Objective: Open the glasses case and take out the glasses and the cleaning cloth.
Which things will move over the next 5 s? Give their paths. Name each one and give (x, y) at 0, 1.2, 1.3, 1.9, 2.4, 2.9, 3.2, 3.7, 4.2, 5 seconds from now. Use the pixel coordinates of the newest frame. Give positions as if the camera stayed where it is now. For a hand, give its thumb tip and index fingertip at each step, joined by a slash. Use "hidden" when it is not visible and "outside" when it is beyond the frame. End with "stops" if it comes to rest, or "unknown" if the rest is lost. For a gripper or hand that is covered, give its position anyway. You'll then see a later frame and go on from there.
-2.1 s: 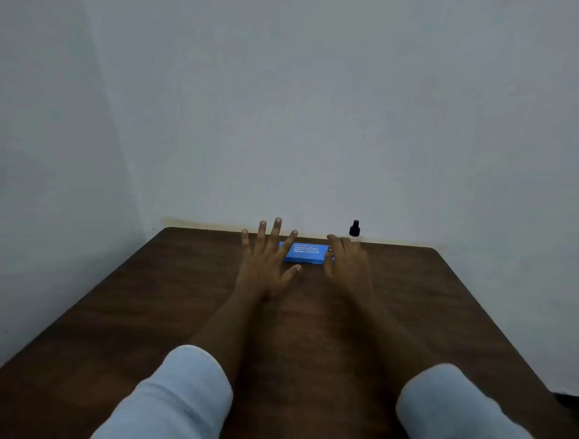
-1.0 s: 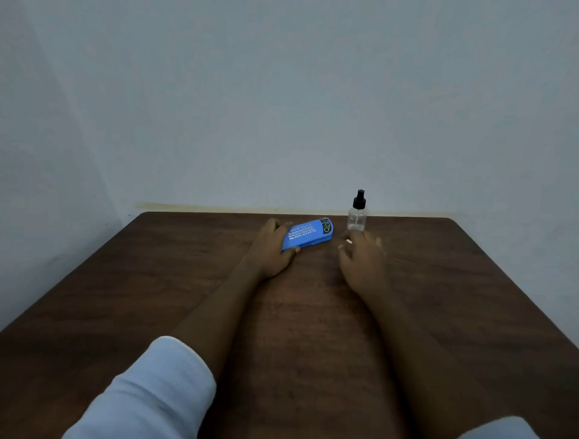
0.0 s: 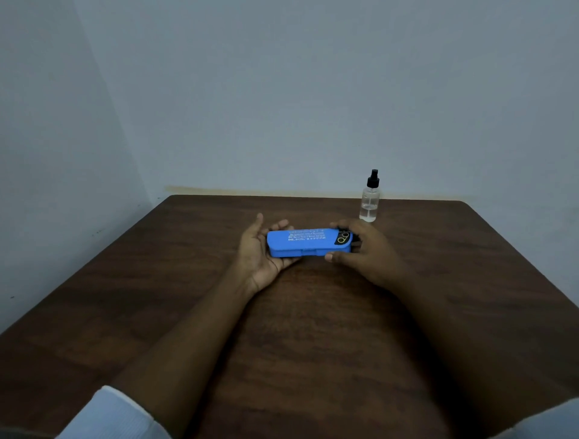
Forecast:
blue glasses case: (309, 242) (295, 242) (292, 241) (328, 236) (342, 242) (333, 248) (322, 242) stops
yellow cleaning cloth: hidden hidden (333, 243) (333, 243) (333, 243) (333, 243) (333, 243) (310, 257) (339, 263) (359, 237)
left hand: (265, 215)/(292, 226) (254, 227)/(283, 221) (254, 225)/(282, 219) (291, 214)/(307, 223) (306, 253)/(297, 229) (301, 273)/(303, 231) (290, 266)/(291, 227) stops
right hand: (327, 256)/(330, 225) (307, 254)/(316, 223) (310, 246)/(318, 221) (337, 227)/(344, 225) (360, 212)/(372, 209) (352, 216)/(362, 216) (359, 224)/(359, 218) (321, 251)/(318, 243) (343, 251)/(338, 248) (364, 225)/(360, 221)

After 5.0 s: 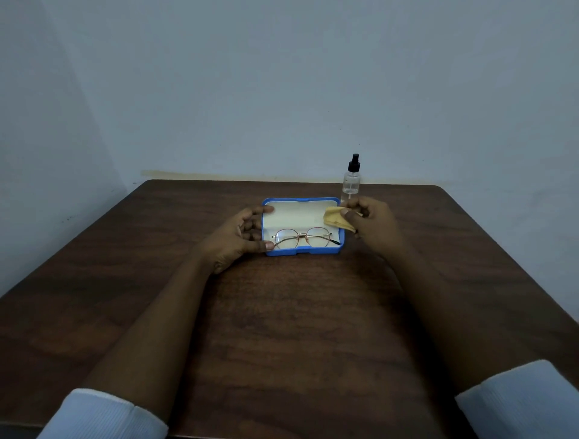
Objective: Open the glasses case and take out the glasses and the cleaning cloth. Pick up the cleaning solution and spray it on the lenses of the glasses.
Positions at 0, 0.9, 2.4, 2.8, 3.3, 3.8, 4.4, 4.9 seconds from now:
yellow cleaning cloth: (338, 218) (339, 221) (345, 233) (351, 239) (360, 246) (360, 246) (360, 246) (368, 253)
round metal-framed glasses: (303, 238) (303, 238) (303, 238) (301, 237) (305, 221) (314, 279) stops
left hand: (274, 249)/(273, 212) (274, 248)/(274, 211) (275, 247)/(274, 210) (273, 248)/(274, 211) (274, 248)/(274, 211) (273, 249)/(273, 211) (272, 244)/(271, 211) (267, 233)/(267, 211)
right hand: (344, 208)/(340, 205) (347, 210)/(343, 216) (341, 214)/(341, 216) (319, 225)/(317, 225) (330, 216)/(328, 219) (337, 267)/(335, 269) (377, 232)/(380, 236) (365, 237)/(367, 244)

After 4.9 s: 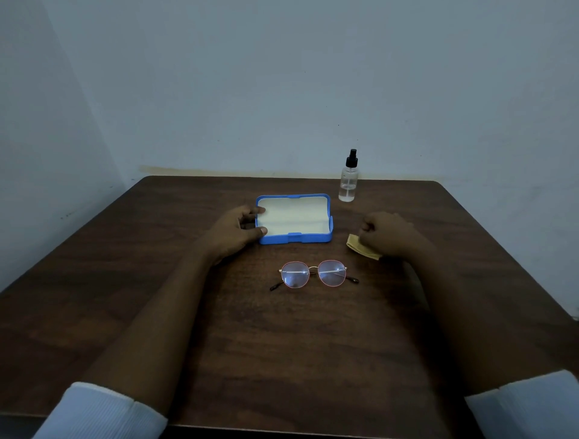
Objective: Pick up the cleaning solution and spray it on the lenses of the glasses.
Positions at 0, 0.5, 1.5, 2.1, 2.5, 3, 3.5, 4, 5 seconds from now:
blue glasses case: (293, 219) (293, 215) (295, 205) stops
yellow cleaning cloth: (363, 247) (348, 227) (336, 216) (312, 228) (303, 231) (307, 214) (286, 203) (267, 202) (251, 223)
round metal-framed glasses: (313, 273) (313, 273) (313, 273) (313, 273) (313, 273) (313, 273) (313, 273) (313, 273) (315, 252)
clear spray bottle with black cap: (348, 177) (348, 177) (348, 177) (348, 177) (348, 177) (348, 177) (348, 177) (346, 177) (353, 242)
left hand: (265, 229)/(265, 207) (264, 219)/(262, 209) (263, 186)/(269, 190) (300, 211)/(301, 206) (297, 211)/(299, 218) (290, 191)/(309, 203) (289, 199)/(298, 200) (275, 203)/(277, 201) (282, 208)/(277, 214)
right hand: (362, 233)/(364, 239) (350, 213)/(348, 220) (342, 210)/(340, 212) (315, 224)/(310, 218) (314, 199)/(298, 229) (318, 206)/(316, 206) (350, 193)/(350, 192) (335, 177)/(343, 172) (333, 254)/(336, 242)

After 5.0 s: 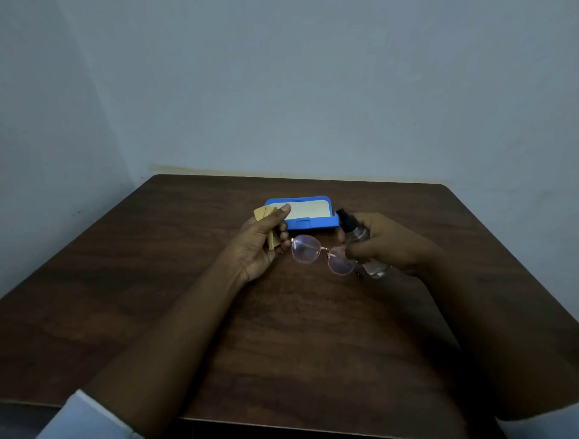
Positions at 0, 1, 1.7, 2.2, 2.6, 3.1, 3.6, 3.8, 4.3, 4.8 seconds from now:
yellow cleaning cloth: (267, 224) (275, 211) (262, 205) (270, 216) (300, 226) (276, 215) (241, 208) (256, 201) (281, 210) (291, 230)
round metal-framed glasses: (323, 253) (336, 236) (319, 220) (327, 232) (339, 215) (347, 216) (353, 204) (342, 206) (329, 217) (367, 187)
clear spray bottle with black cap: (362, 244) (378, 233) (352, 222) (364, 238) (366, 238) (375, 236) (379, 228) (371, 229) (360, 237) (388, 216)
left hand: (292, 209)/(286, 214) (305, 221)/(309, 215) (294, 208)/(273, 219) (293, 196)/(279, 210) (329, 234)/(333, 226) (302, 219)/(302, 215) (255, 186)/(256, 195) (288, 194)/(275, 208) (317, 216)/(315, 213) (323, 230)/(325, 228)
right hand: (341, 255)/(344, 243) (351, 241)/(354, 228) (327, 227)/(335, 180) (337, 235)/(334, 209) (343, 227)/(331, 206) (350, 225)/(337, 202) (357, 218)/(342, 191) (347, 220)/(344, 198) (335, 228)/(331, 204) (370, 202)/(367, 182)

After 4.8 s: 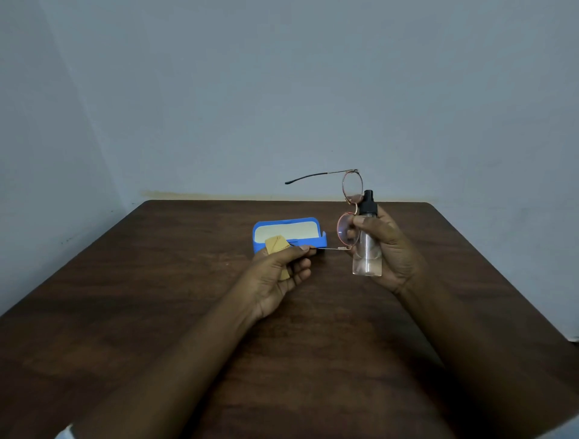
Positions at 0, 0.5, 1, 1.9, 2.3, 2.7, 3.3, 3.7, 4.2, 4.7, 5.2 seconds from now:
yellow cleaning cloth: (278, 252) (246, 221) (263, 229) (256, 228) (271, 238) (282, 247) (284, 250) (269, 239) (254, 233) (251, 232) (235, 220)
round metal-framed glasses: (349, 208) (320, 245) (330, 252) (269, 184) (290, 189) (306, 195) (310, 198) (312, 196) (312, 211) (310, 209) (300, 194)
clear spray bottle with black cap: (367, 236) (359, 247) (372, 244) (367, 242) (334, 249) (336, 246) (339, 244) (349, 235) (356, 232) (356, 232) (360, 228)
left hand: (309, 251)/(311, 249) (268, 216)/(252, 240) (289, 232)/(286, 239) (268, 225)/(260, 239) (286, 234)/(287, 228) (291, 238)/(293, 235) (291, 242)/(293, 237) (280, 229)/(281, 227) (265, 220)/(272, 216) (264, 222)/(272, 212) (268, 215)/(264, 224)
right hand: (352, 223)/(349, 204) (334, 249)/(327, 219) (346, 248)/(337, 216) (358, 220)/(340, 192) (323, 229)/(325, 204) (324, 228)/(323, 205) (327, 225)/(328, 204) (337, 217)/(338, 195) (343, 214)/(345, 195) (343, 212)/(344, 200) (347, 211)/(350, 190)

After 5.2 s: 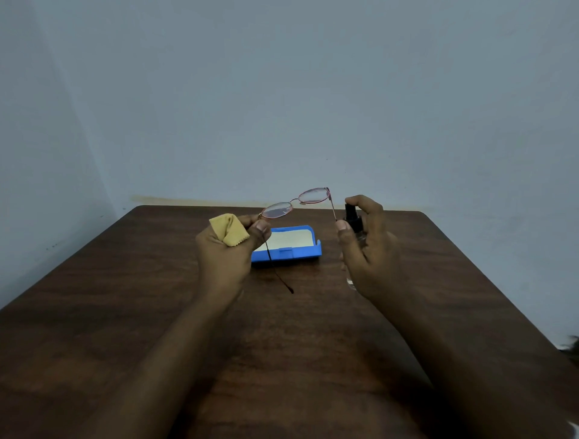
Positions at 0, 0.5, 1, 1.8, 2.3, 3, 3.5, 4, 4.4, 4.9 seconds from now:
yellow cleaning cloth: (229, 229) (220, 227) (226, 228) (229, 230) (226, 229) (224, 227) (240, 233) stops
round metal-framed glasses: (296, 203) (275, 228) (283, 229) (288, 228) (287, 226) (294, 208) (312, 222) stops
clear spray bottle with black cap: (356, 239) (363, 262) (359, 265) (358, 267) (360, 264) (330, 245) (313, 256) stops
left hand: (263, 224)/(259, 233) (247, 230)/(249, 234) (241, 237)/(233, 246) (248, 232)/(234, 245) (249, 226)/(242, 243) (264, 231)/(261, 231) (281, 237)/(273, 232) (283, 240)/(277, 240) stops
right hand: (342, 221)/(346, 201) (338, 236)/(332, 216) (333, 242)/(325, 222) (332, 243)/(324, 226) (335, 242)/(326, 223) (316, 248)/(308, 224) (301, 263)/(290, 238) (299, 265)/(290, 245) stops

